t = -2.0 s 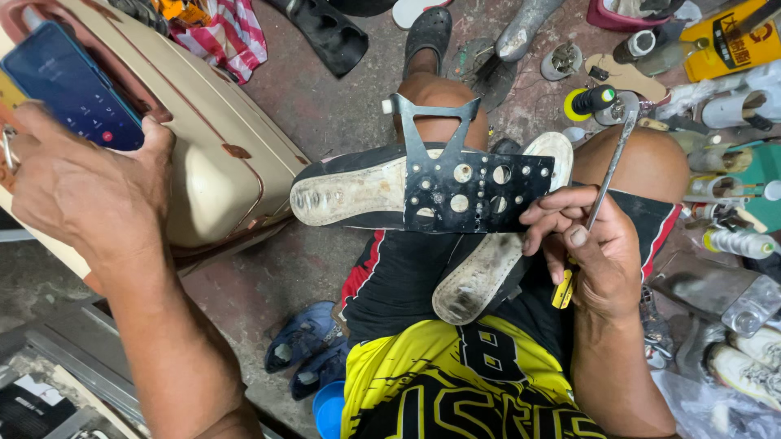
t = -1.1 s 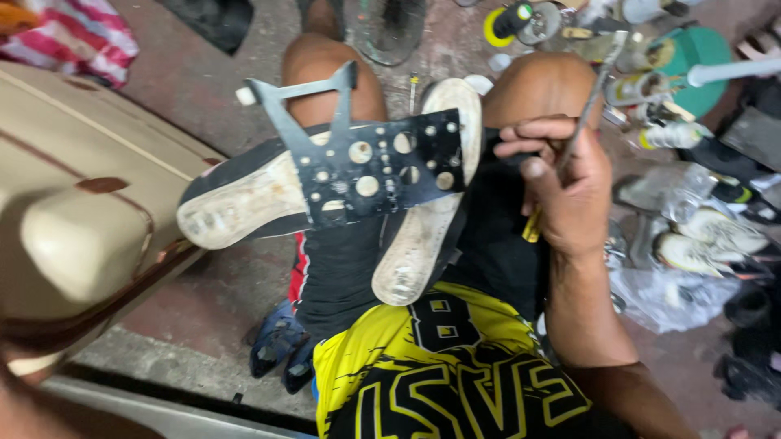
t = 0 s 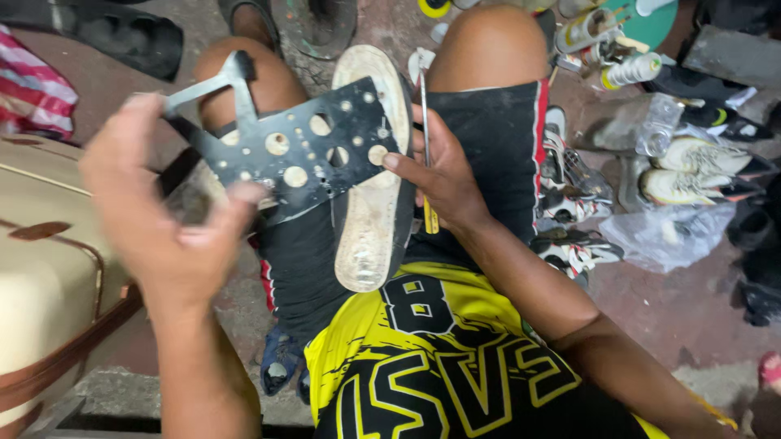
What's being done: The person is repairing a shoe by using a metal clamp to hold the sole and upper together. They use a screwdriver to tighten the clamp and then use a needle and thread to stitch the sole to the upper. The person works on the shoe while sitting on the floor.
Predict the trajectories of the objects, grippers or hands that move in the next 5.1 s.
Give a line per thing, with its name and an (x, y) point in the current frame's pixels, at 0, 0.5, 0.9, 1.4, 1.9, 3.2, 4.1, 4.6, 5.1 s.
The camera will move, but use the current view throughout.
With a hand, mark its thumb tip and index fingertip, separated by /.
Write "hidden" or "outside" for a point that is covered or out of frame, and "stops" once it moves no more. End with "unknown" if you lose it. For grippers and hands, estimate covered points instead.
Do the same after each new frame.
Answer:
pair of shoes joined by a perforated black metal plate: (299, 156) (324, 166) (379, 146) (351, 91) (361, 88) (365, 132) (360, 135) (354, 135) (365, 140)
yellow-handled flat screwdriver: (427, 159) (449, 133) (507, 94) (546, 97) (561, 117) (537, 150) (539, 159) (512, 215) (518, 218)
left hand: (255, 189)/(175, 117) (144, 201)/(210, 192) (228, 247)/(262, 197) (297, 214)/(276, 157) (303, 169)/(302, 126) (327, 228)/(299, 202) (456, 207)/(417, 179) (454, 208)/(414, 179) (457, 208)/(412, 169)
right hand: (386, 157)/(392, 110) (416, 136)/(411, 100) (481, 111)/(468, 47) (528, 103)/(521, 40) (505, 159)/(530, 62) (493, 171)/(508, 88) (540, 170)/(517, 136) (514, 231)/(492, 186) (511, 233)/(485, 188)

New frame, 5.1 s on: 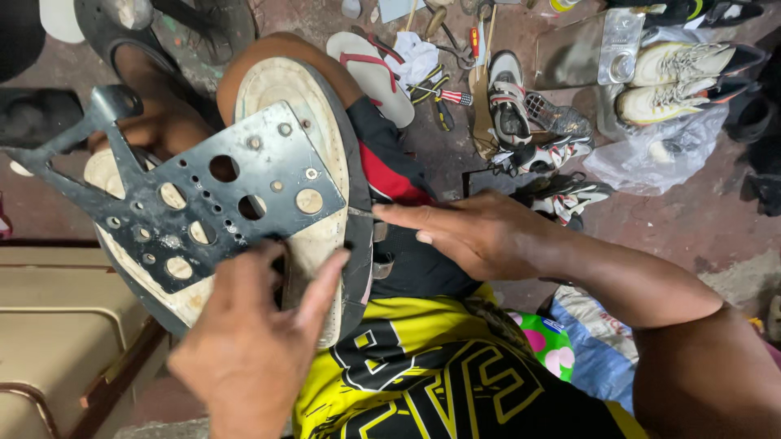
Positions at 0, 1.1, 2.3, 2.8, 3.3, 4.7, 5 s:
pair of shoes joined by a perforated black metal plate: (226, 201) (270, 194) (260, 202) (256, 196) (249, 205) (257, 203) (257, 205)
yellow-handled flat screwdriver: (427, 226) (440, 204) (439, 212) (447, 211) (447, 198) (446, 203) (452, 193)
left hand: (339, 254)/(266, 237) (368, 203)/(283, 105) (365, 192)/(273, 115) (355, 189)/(279, 118) (322, 134)/(216, 56) (338, 118)/(241, 46) (338, 123)/(242, 53)
right hand: (426, 243)/(380, 206) (439, 213)/(393, 170) (440, 221)/(395, 184) (443, 214)/(376, 181) (402, 193)/(387, 172) (399, 206)/(403, 196) (396, 209)/(388, 197)

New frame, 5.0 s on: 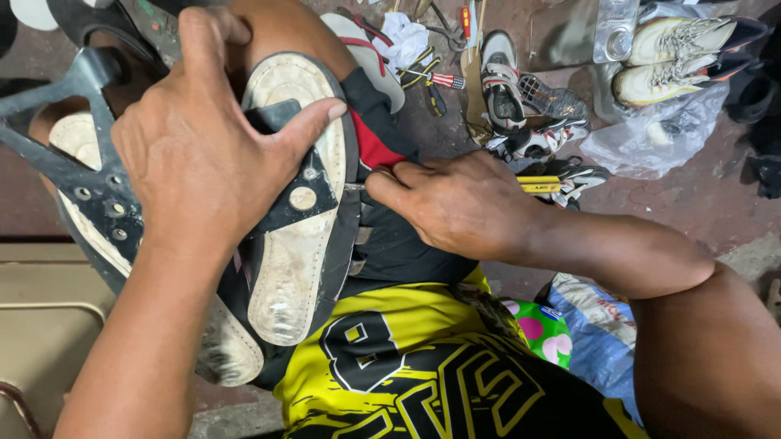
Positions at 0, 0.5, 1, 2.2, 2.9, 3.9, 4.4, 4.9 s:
yellow-handled flat screwdriver: (458, 185) (453, 190) (454, 190) (458, 191) (458, 202) (470, 204) (449, 188) (447, 184)
left hand: (336, 111)/(228, 35) (329, 112)/(224, 35) (335, 118)/(231, 42) (343, 107)/(238, 29) (320, 114)/(213, 50) (312, 108)/(225, 27) (311, 109)/(231, 34) (324, 112)/(236, 28)
right hand: (398, 203)/(390, 190) (402, 184)/(406, 170) (404, 184)/(407, 174) (395, 191)/(400, 177) (409, 203)/(417, 194) (418, 201)/(421, 194) (400, 185)/(403, 176) (392, 182)/(396, 169)

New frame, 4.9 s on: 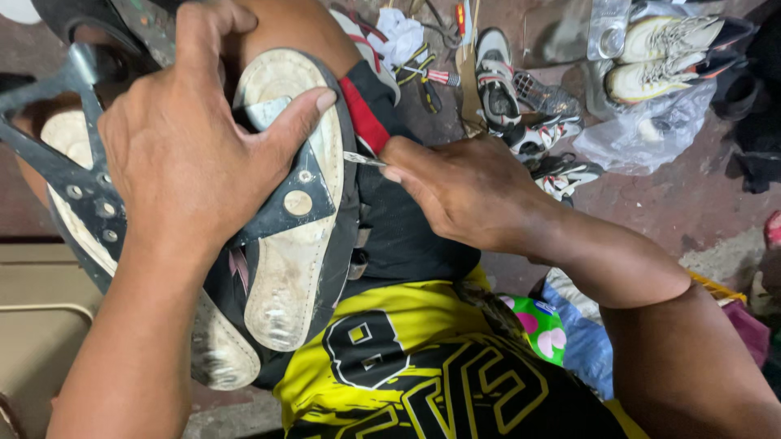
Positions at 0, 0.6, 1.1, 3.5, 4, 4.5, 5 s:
pair of shoes joined by a perforated black metal plate: (244, 207) (248, 210) (236, 210) (199, 251) (211, 270) (209, 234) (216, 269)
yellow-handled flat screwdriver: (445, 180) (449, 186) (450, 205) (445, 247) (487, 263) (494, 218) (483, 200)
left hand: (322, 107)/(233, 19) (318, 102)/(224, 17) (292, 105)/(219, 59) (165, 91)/(77, 67) (71, 90)/outside (78, 56)/(29, 87) (170, 96)/(78, 108)
right hand: (391, 180)/(395, 166) (386, 199)/(378, 183) (398, 207)/(399, 194) (413, 281)/(409, 225) (419, 293)/(427, 204) (442, 267)/(428, 182) (463, 242)/(398, 133)

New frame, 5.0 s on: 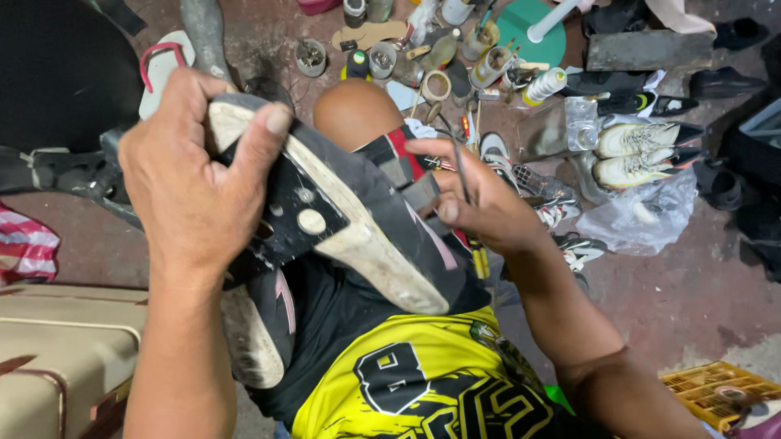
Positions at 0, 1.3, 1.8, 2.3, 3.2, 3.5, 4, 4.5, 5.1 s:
pair of shoes joined by a perforated black metal plate: (283, 219) (322, 208) (291, 192) (284, 192) (287, 187) (291, 185) (299, 203) (306, 192) (325, 177)
yellow-handled flat screwdriver: (467, 201) (439, 190) (439, 198) (456, 200) (459, 236) (455, 238) (457, 253) (433, 258) (467, 231)
left hand: (282, 109)/(232, 116) (351, 131)/(300, 114) (397, 256)/(340, 248) (386, 246)/(348, 241) (386, 238)/(347, 235) (377, 242)/(337, 238) (281, 250)/(263, 239) (304, 235)/(282, 229) (367, 232)/(327, 216)
right hand: (449, 220)/(409, 160) (401, 211)/(408, 204) (401, 218)/(414, 206) (421, 209)/(413, 202) (424, 240)/(408, 246) (428, 238)/(410, 242) (400, 267)/(394, 229) (401, 244)/(408, 218) (435, 218)/(451, 219)

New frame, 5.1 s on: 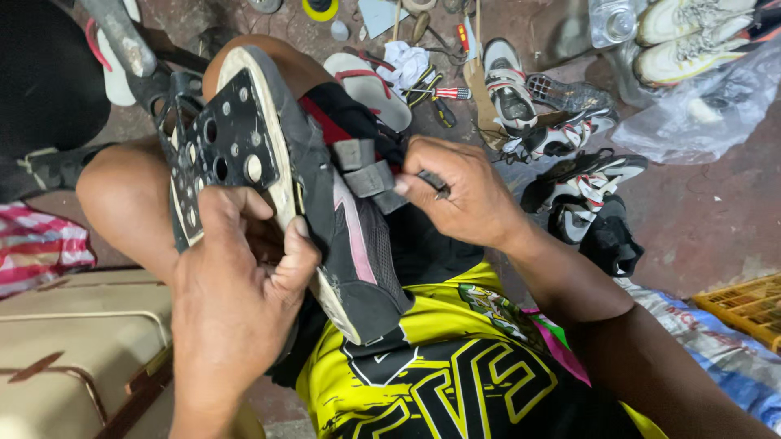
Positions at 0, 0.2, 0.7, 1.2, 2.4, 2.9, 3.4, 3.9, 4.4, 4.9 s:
pair of shoes joined by a perforated black metal plate: (250, 171) (256, 175) (254, 177) (256, 168) (248, 170) (239, 159) (243, 172) (236, 171) (241, 168) (244, 173)
yellow-handled flat screwdriver: (441, 193) (447, 165) (432, 160) (418, 154) (443, 247) (421, 195) (402, 147) hidden hidden hidden
left hand: (306, 223)/(257, 215) (289, 224)/(244, 215) (311, 227)/(263, 217) (291, 228)/(247, 221) (329, 216)/(277, 209) (326, 218)/(268, 210) (334, 214)/(277, 209) (326, 219)/(264, 209) (328, 217)/(275, 212) (329, 218)/(284, 219)
right hand: (396, 186)/(416, 183) (405, 162)/(423, 163) (364, 201)/(392, 181) (395, 143)/(419, 147) (403, 221)/(370, 202) (432, 149)/(434, 166) (421, 198)/(408, 220) (438, 249)/(362, 225) (438, 248)/(376, 234) (407, 253)/(363, 224)

